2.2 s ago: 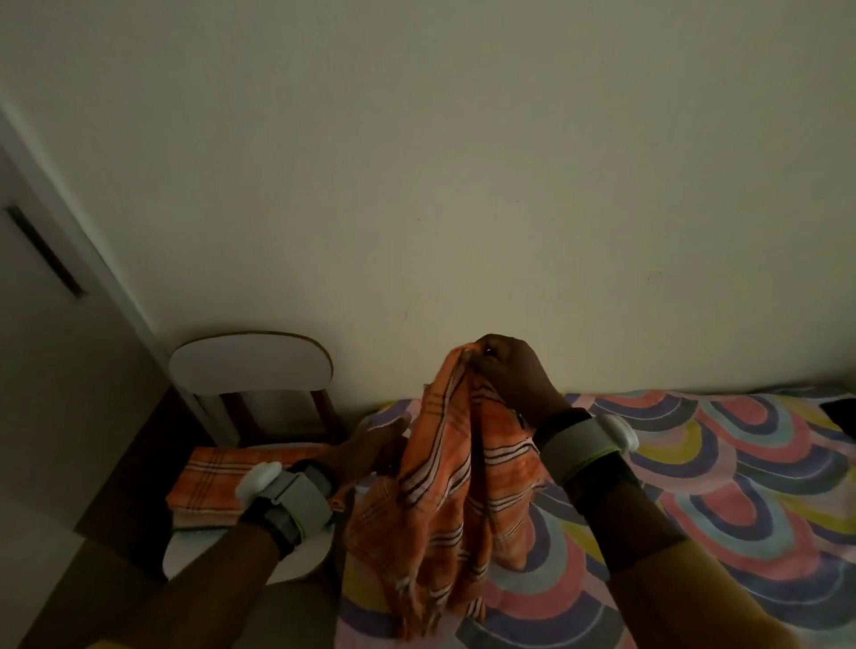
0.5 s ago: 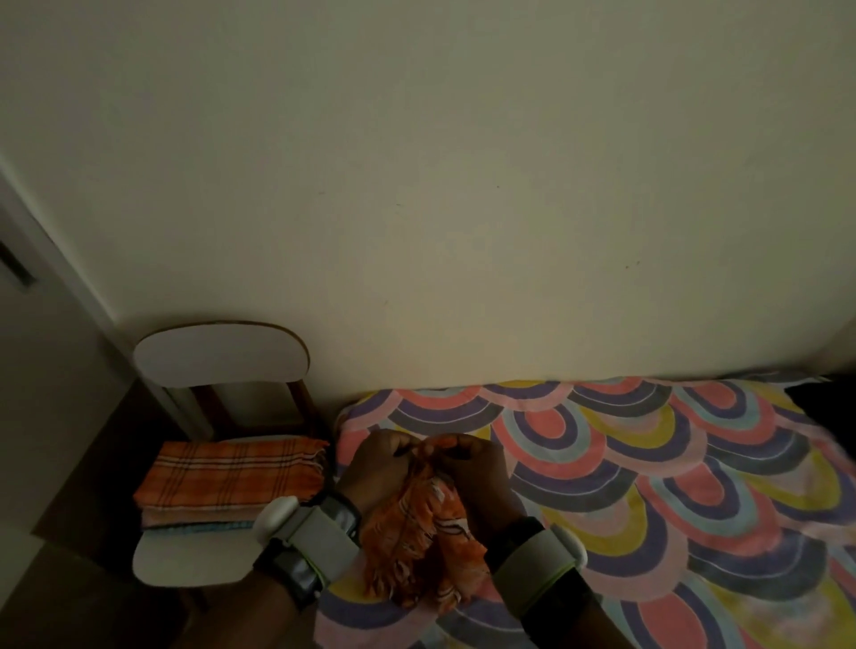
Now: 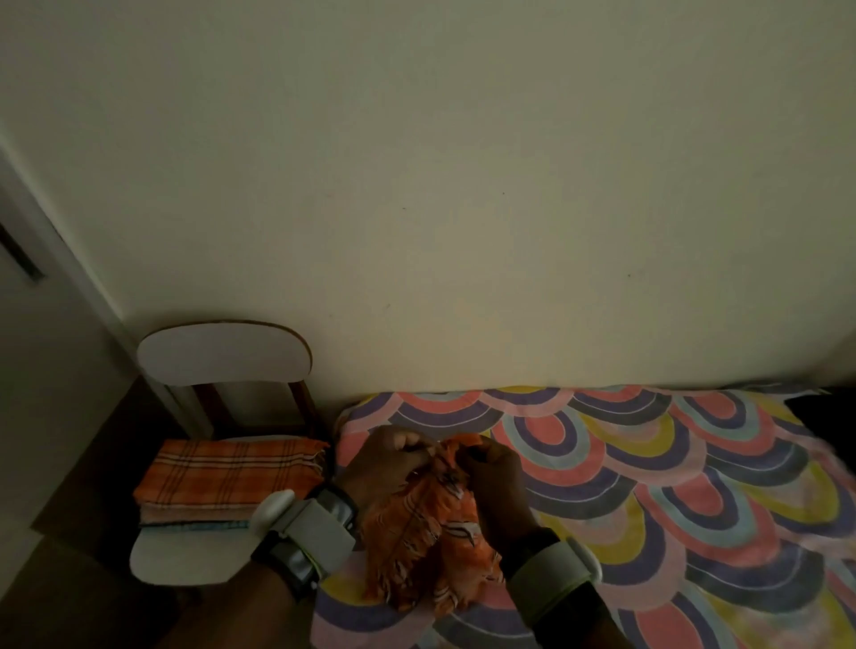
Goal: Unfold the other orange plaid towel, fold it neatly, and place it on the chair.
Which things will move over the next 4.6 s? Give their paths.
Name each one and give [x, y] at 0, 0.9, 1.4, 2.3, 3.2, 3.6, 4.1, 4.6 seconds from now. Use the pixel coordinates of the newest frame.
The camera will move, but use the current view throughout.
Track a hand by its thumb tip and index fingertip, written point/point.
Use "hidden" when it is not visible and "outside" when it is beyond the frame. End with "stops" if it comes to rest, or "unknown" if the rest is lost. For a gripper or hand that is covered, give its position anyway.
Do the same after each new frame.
orange plaid towel: [432, 527] [547, 365] [566, 462] [497, 516] [484, 476] [471, 455] [462, 455] [459, 440]
left hand: [431, 449]/[442, 455] [517, 267]/[507, 264] [574, 377]/[537, 380] [471, 405]/[464, 418] [353, 473]/[344, 459] [331, 487]/[329, 459] [311, 462]/[305, 439] [271, 427]/[258, 421]
right hand: [455, 451]/[440, 450] [579, 79]/[564, 106] [596, 197]/[565, 178] [483, 400]/[472, 363] [544, 345]/[538, 349] [536, 348]/[527, 353] [543, 338]/[536, 337] [537, 330]/[540, 330]

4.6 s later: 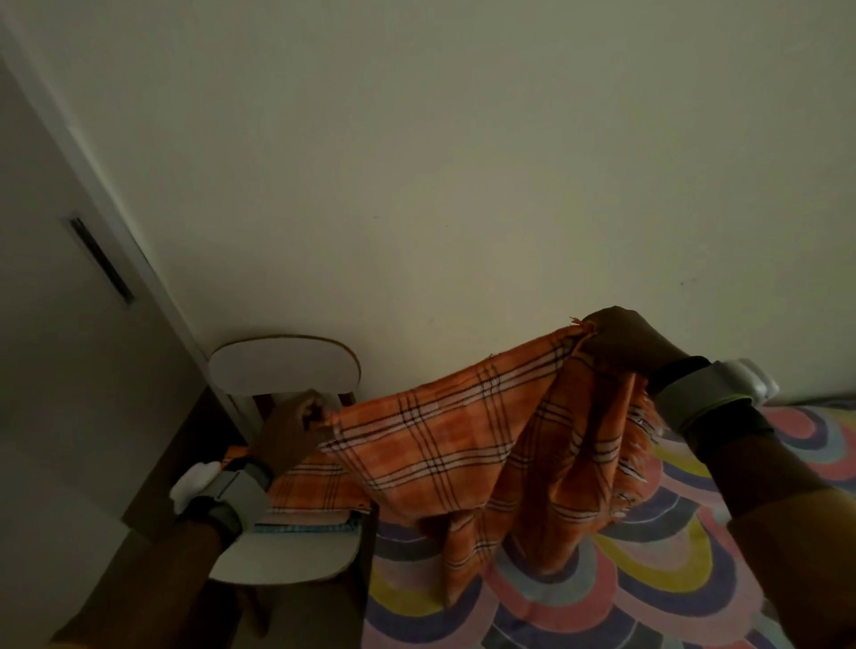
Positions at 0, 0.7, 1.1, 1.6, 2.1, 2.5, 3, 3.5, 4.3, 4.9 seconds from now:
orange plaid towel: [508, 448] [471, 415] [459, 484] [474, 505] [473, 506] [465, 507] [504, 449] [563, 414] [499, 444] [461, 446]
left hand: [331, 433]/[320, 426] [309, 354]/[319, 351] [420, 402]/[431, 400] [473, 415]/[481, 410] [467, 407]/[482, 402] [474, 408]/[496, 401] [498, 395]/[492, 384] [526, 371]/[519, 327] [402, 363]/[384, 362] [350, 353]/[336, 353]
right hand: [584, 340]/[586, 340] [545, 289]/[551, 291] [532, 379]/[507, 407] [482, 421]/[467, 419] [489, 410]/[479, 404] [492, 416]/[479, 403] [544, 281]/[530, 283] [551, 206]/[538, 218] [628, 333]/[605, 329] [608, 333]/[583, 324]

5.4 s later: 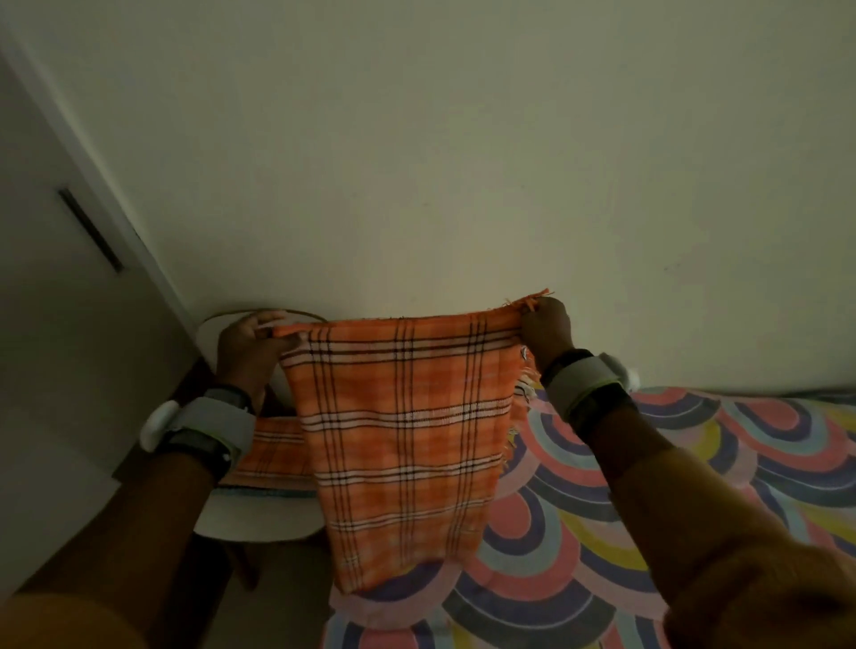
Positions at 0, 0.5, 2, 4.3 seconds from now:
orange plaid towel: [405, 439] [397, 359] [462, 600] [432, 574]
left hand: [305, 339]/[293, 316] [302, 263]/[298, 259] outside outside
right hand: [532, 315]/[516, 317] [508, 255]/[497, 246] [576, 585]/[566, 592] [512, 600]/[504, 597]

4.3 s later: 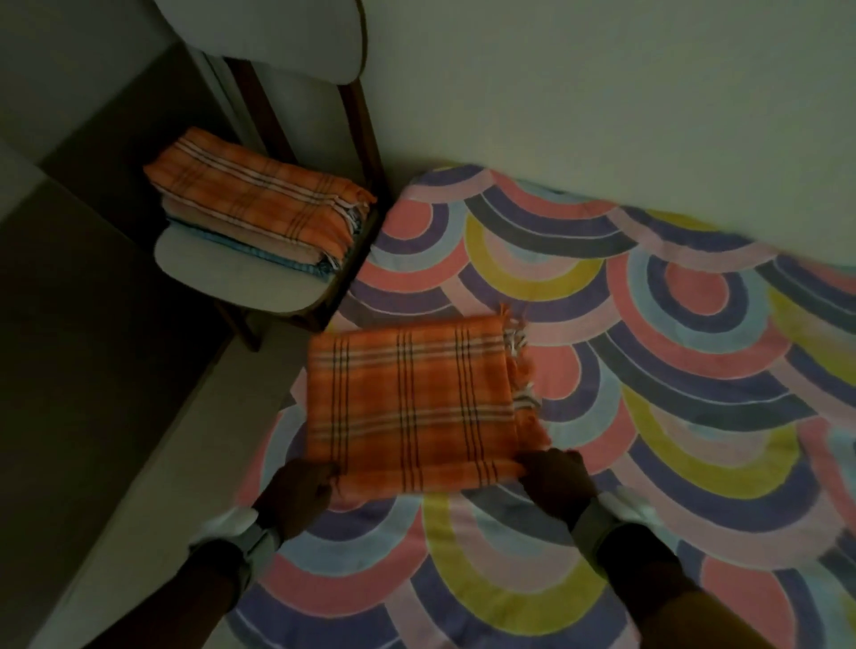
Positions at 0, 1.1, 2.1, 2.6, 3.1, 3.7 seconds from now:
orange plaid towel: [419, 405] [405, 404] [414, 413] [300, 275] [230, 130] [247, 179]
left hand: [332, 481]/[343, 489] [386, 408]/[378, 377] [370, 444]/[362, 445] unknown
right hand: [519, 474]/[508, 462] [410, 399]/[418, 372] [484, 429]/[483, 421] [390, 316]/[387, 306] [270, 179]/[294, 159] [282, 221]/[296, 203]

